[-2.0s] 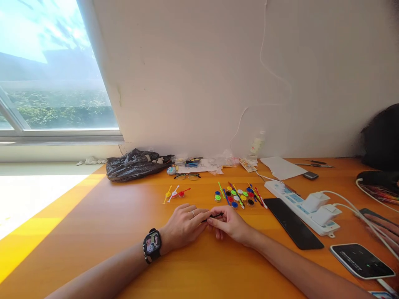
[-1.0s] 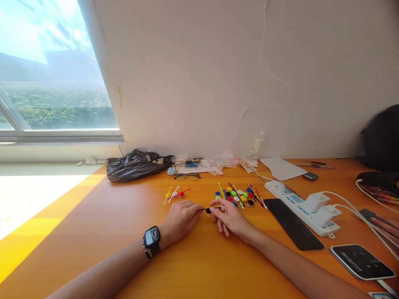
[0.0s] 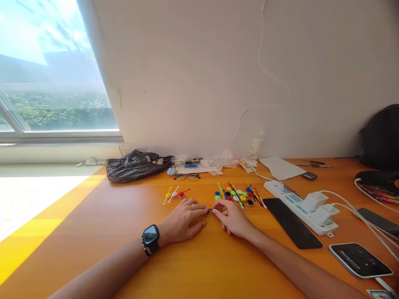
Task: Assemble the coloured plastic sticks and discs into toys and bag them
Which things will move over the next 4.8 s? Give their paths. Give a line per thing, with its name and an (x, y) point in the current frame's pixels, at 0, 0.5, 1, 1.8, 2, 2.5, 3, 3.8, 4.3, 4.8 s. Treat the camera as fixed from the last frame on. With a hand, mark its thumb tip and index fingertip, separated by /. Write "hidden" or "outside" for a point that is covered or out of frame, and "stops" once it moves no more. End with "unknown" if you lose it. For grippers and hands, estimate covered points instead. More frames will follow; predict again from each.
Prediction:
left hand: (206, 223)/(211, 215) (204, 220)/(209, 217) (203, 221)/(210, 215) (202, 214)/(206, 197) (203, 215)/(208, 201) (206, 224)/(210, 213) (207, 227)/(211, 214) (208, 227)/(210, 214) (206, 223)/(211, 214) (207, 223)/(212, 214)
right hand: (211, 210)/(214, 211) (210, 213)/(212, 213) (209, 212)/(212, 212) (213, 203)/(215, 211) (213, 204)/(214, 209) (213, 203)/(213, 207) (212, 203)/(208, 198) (214, 202)/(210, 206) (215, 200)/(210, 204) (213, 202)/(218, 214)

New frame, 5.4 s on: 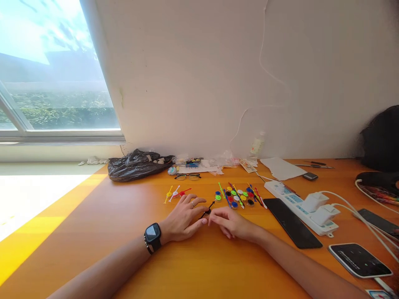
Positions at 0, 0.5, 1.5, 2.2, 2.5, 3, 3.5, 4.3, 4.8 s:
left hand: (207, 222)/(211, 214) (206, 222)/(211, 212) (206, 218)/(211, 210) (206, 220)/(210, 212) (206, 222)/(211, 214) (203, 210)/(206, 201) (200, 206)/(202, 198) (208, 225)/(207, 208) (203, 211)/(200, 211)
right hand: (210, 212)/(211, 224) (215, 203)/(213, 210) (218, 195)/(216, 202) (214, 204)/(215, 213) (213, 214)/(212, 214) (216, 200)/(213, 201) (217, 196)/(233, 217) (216, 197)/(226, 217) (216, 199)/(216, 208)

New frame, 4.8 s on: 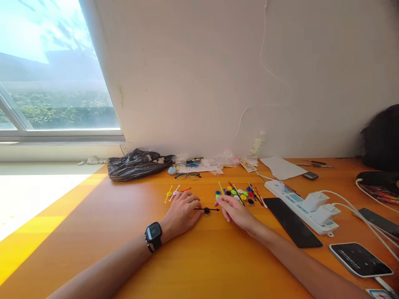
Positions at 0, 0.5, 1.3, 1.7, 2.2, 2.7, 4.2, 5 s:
black stick-and-disc toy: (206, 210) (206, 209) (206, 214) (204, 211) (204, 212) (205, 213) (187, 195) (184, 197)
green plastic disc: (218, 197) (218, 197) (218, 197) (218, 197) (218, 197) (218, 197) hidden (211, 206)
blue plastic disc: (218, 193) (218, 193) (218, 193) (218, 193) (218, 193) (218, 193) (217, 193) (211, 201)
left hand: (203, 210)/(200, 211) (200, 204)/(201, 199) (206, 217)/(211, 211) (206, 221)/(212, 215) (206, 221)/(209, 216) (203, 215)/(209, 203) (188, 198)/(194, 192) (209, 237)/(217, 212)
right hand: (216, 198)/(216, 208) (217, 197)/(213, 202) (218, 195)/(221, 214) (218, 195)/(218, 211) (216, 199)/(211, 201) (218, 195)/(226, 217) (218, 208)/(215, 195) (215, 213)/(210, 212)

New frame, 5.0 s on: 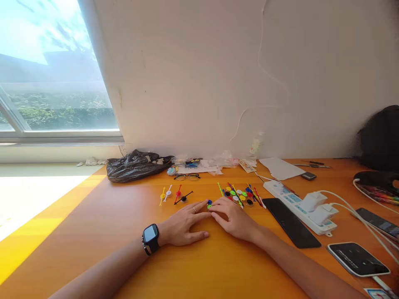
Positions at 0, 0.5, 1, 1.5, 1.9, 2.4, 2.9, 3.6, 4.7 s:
green plastic disc: (209, 207) (207, 209) (204, 212) (202, 215) (201, 214) (199, 211) (203, 216) stops
green plastic stick: (221, 190) (220, 189) (218, 215) (209, 220) (203, 228) (201, 225) (200, 222) (198, 220) (203, 219)
left hand: (208, 239)/(216, 213) (207, 236)/(215, 211) (208, 237)/(216, 214) (203, 218)/(208, 214) (201, 216)/(203, 216) (205, 216)/(204, 217) (211, 223)/(211, 221) (209, 223)/(210, 224) (206, 223)/(209, 222)
right hand: (214, 214)/(209, 213) (220, 206)/(219, 201) (217, 208)/(215, 206) (217, 213)/(213, 219) (212, 222)/(211, 228) (210, 225)/(208, 229) (211, 224)/(206, 225) (210, 222)/(208, 222) (211, 219)/(211, 224)

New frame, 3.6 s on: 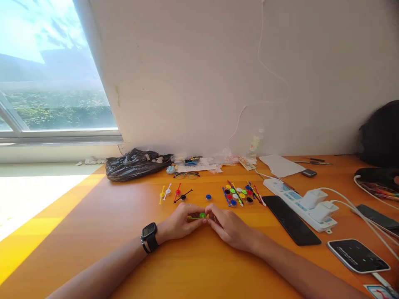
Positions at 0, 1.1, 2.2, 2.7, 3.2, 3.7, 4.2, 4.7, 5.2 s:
green plastic disc: (203, 215) (203, 217) (201, 215) (201, 216) (203, 211) (200, 204) (201, 203) (199, 200) (198, 200)
green plastic stick: (197, 218) (203, 218) (203, 216) (199, 219) (204, 213) (200, 206) (201, 203) (200, 201) (199, 200)
left hand: (208, 222)/(210, 223) (205, 221)/(208, 220) (204, 219)/(206, 219) (202, 210)/(205, 215) (205, 213)/(203, 212) (203, 205)/(200, 209) (203, 205)/(201, 208) (202, 200)/(202, 204) (200, 199)/(196, 206)
right hand: (210, 220)/(208, 220) (211, 217)/(210, 222) (211, 218)/(211, 223) (212, 214)/(209, 220) (215, 208)/(208, 202) (219, 200)/(235, 224) (213, 203)/(224, 229) stops

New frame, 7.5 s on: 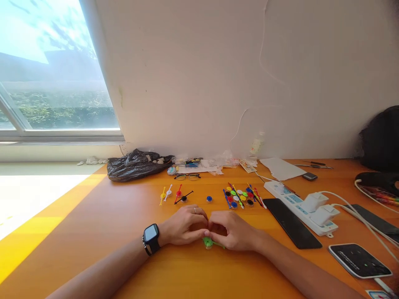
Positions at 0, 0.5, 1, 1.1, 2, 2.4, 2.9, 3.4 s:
green plastic disc: (208, 243) (203, 216) (204, 223) (196, 226) (188, 207) (185, 199) (182, 197) (182, 197)
green plastic stick: (209, 242) (203, 217) (199, 224) (195, 226) (190, 204) (188, 194) (183, 196) (183, 196)
blue plastic disc: (209, 199) (209, 199) (209, 199) (209, 199) (208, 198) (208, 207) (209, 204) (209, 204)
left hand: (210, 237)/(209, 233) (201, 219)/(204, 218) (208, 229)/(213, 224) (206, 226)/(210, 225) (196, 209)/(204, 206) (200, 215)/(208, 208) (201, 216)/(211, 208) (201, 216)/(210, 211)
right hand: (210, 234)/(214, 235) (211, 217)/(206, 215) (210, 225)/(202, 208) (210, 227)/(202, 208) (211, 225)/(204, 208) (210, 228)/(202, 215) (213, 216)/(211, 199) (216, 213)/(220, 209)

